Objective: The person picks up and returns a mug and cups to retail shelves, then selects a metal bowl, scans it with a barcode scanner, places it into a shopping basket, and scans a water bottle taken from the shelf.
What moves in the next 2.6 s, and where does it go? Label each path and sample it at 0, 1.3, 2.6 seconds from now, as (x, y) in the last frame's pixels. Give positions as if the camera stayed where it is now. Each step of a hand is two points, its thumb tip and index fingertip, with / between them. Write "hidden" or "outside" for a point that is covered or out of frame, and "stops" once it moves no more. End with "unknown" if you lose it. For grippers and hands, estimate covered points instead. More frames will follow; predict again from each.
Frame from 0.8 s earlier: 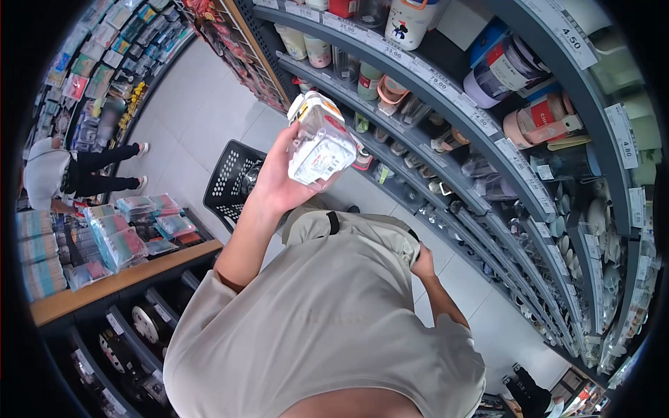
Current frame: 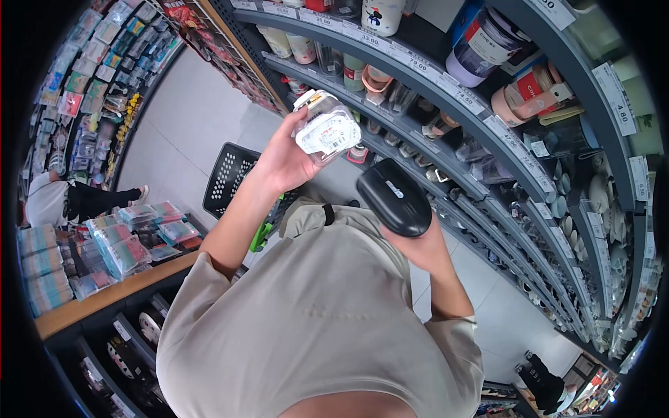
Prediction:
clear plastic water bottle with white lid: (326, 127) (343, 132) (339, 131)
black handheld barcode scanner: (394, 198) (419, 189) (392, 232)
left hand: (303, 109)/(334, 110) (316, 110)/(350, 114) (320, 110)/(350, 120)
right hand: (381, 231)/(386, 204) (409, 213)/(422, 168) (391, 246)/(377, 227)

